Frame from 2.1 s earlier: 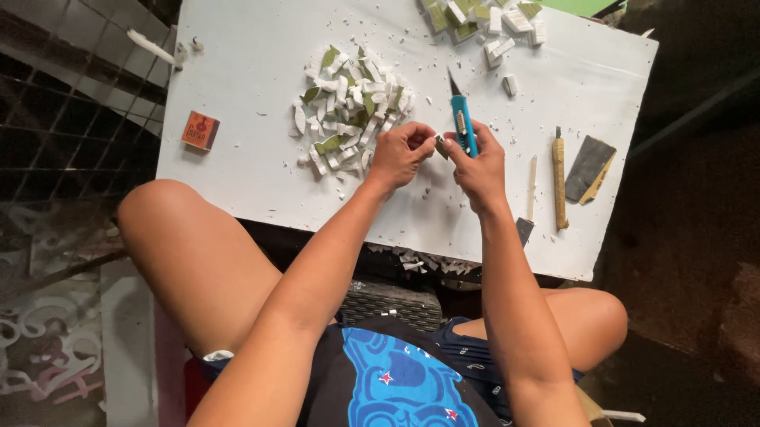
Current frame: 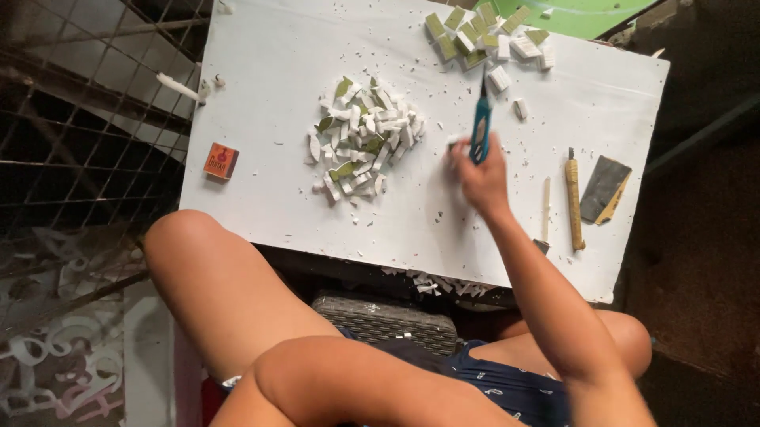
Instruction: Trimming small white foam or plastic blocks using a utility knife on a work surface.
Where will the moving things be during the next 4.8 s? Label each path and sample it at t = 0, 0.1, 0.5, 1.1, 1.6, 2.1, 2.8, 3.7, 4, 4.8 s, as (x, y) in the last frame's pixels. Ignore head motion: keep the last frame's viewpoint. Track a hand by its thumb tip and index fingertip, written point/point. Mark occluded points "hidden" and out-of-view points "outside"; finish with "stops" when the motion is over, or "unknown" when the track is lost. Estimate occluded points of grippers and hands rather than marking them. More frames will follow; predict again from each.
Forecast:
blue utility knife: (481, 122) (457, 195) (556, 209) (502, 186) (475, 199) (467, 206) (464, 207) (464, 203) (463, 200) (457, 186)
small white block with green face: (454, 152) (435, 230) (509, 218) (459, 193) (449, 169) (450, 170) (449, 168) (450, 171) (448, 172) (445, 162)
right hand: (452, 157)/(459, 155) (437, 219)/(445, 215) (511, 218)/(527, 218) (459, 203)/(477, 205) (467, 216)/(470, 199) (464, 221)/(469, 193) (463, 223)/(467, 194) (467, 229)/(468, 196) (467, 225)/(467, 191) (461, 213)/(460, 176)

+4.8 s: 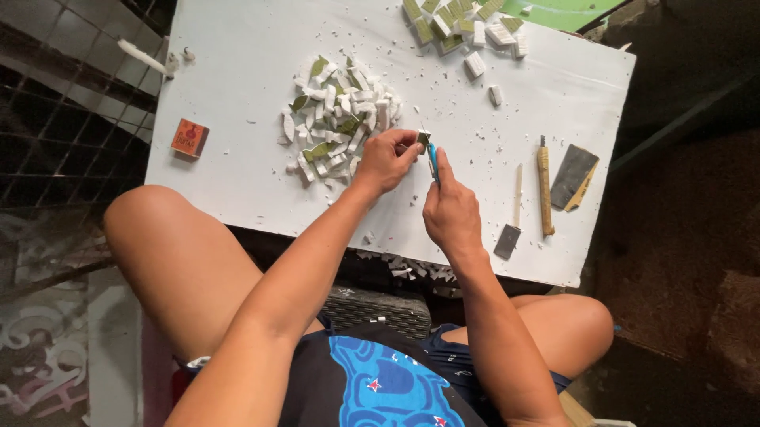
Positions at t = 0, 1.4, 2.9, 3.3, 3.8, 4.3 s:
blue utility knife: (433, 161) (432, 168) (438, 179) (436, 182) (430, 179) (460, 143)
right hand: (438, 188)/(437, 152) (432, 192)/(435, 157) (439, 195)/(445, 169) (438, 193)/(440, 169) (434, 189)/(436, 166) (435, 163)/(454, 150)

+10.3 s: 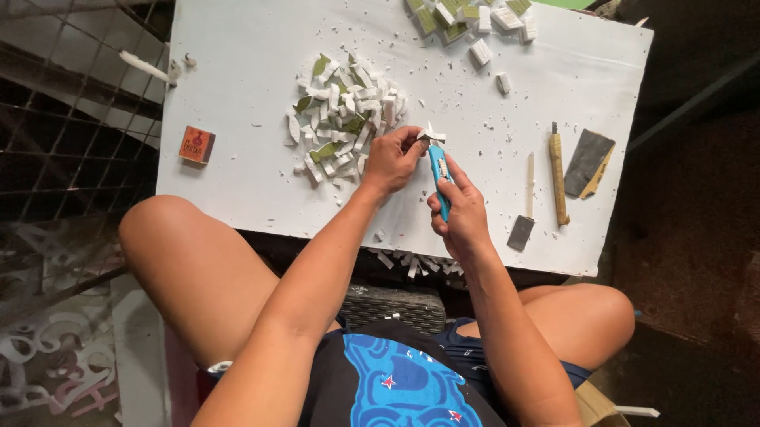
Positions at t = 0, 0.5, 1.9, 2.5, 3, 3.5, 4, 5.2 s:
blue utility knife: (439, 168) (436, 166) (444, 173) (441, 174) (439, 176) (438, 171) (457, 157) (489, 221)
right hand: (443, 180)/(446, 157) (440, 178)/(443, 153) (444, 200)/(447, 161) (442, 201)/(445, 163) (443, 204)/(443, 165) (443, 198)/(442, 159) (442, 185)/(458, 150) (470, 242)/(479, 229)

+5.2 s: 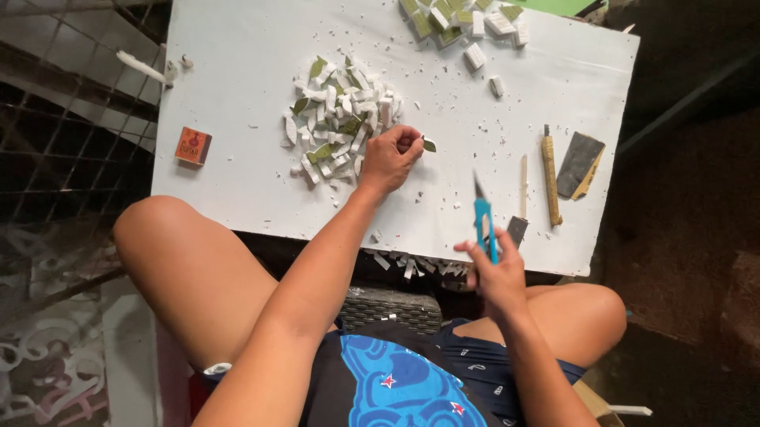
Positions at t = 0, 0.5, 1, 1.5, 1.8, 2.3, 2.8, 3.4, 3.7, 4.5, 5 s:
blue utility knife: (484, 221) (501, 48) (483, 66) (481, 170) (474, 165) (462, 165) (448, 174) (447, 173) (448, 170) stops
small white block with green face: (429, 145) (393, 120) (371, 107) hidden hidden hidden hidden hidden hidden hidden hidden
small white block with green face: (474, 57) (474, 57) (462, 86) (441, 185) (434, 177) (433, 140) stops
left hand: (424, 142)/(420, 139) (382, 122)/(385, 109) (369, 119)/(362, 112) (440, 179)/(438, 166) (434, 182)/(429, 167) (431, 141)/(429, 129) (428, 139)/(428, 130) (428, 139)/(429, 130) (429, 142)/(427, 134) stops
right hand: (466, 241)/(475, 228) (481, 73)/(492, 73) (463, 95)/(473, 95) (453, 188)/(463, 189) (444, 182)/(454, 185) (460, 184)/(460, 172) (447, 194)/(452, 165) (448, 195)/(450, 165) (448, 195)/(452, 164) stops

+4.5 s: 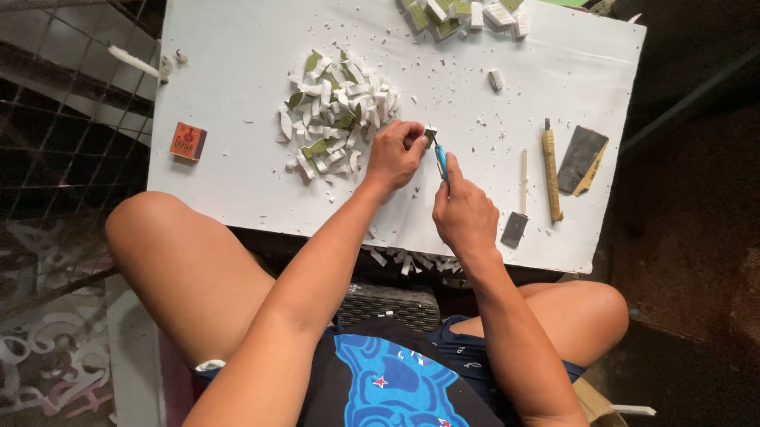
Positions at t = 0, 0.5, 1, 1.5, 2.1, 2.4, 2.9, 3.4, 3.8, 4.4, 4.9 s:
blue utility knife: (442, 163) (441, 161) (442, 160) (439, 165) (436, 163) (438, 163) (434, 164) (446, 180) (449, 169) (447, 171) (442, 172)

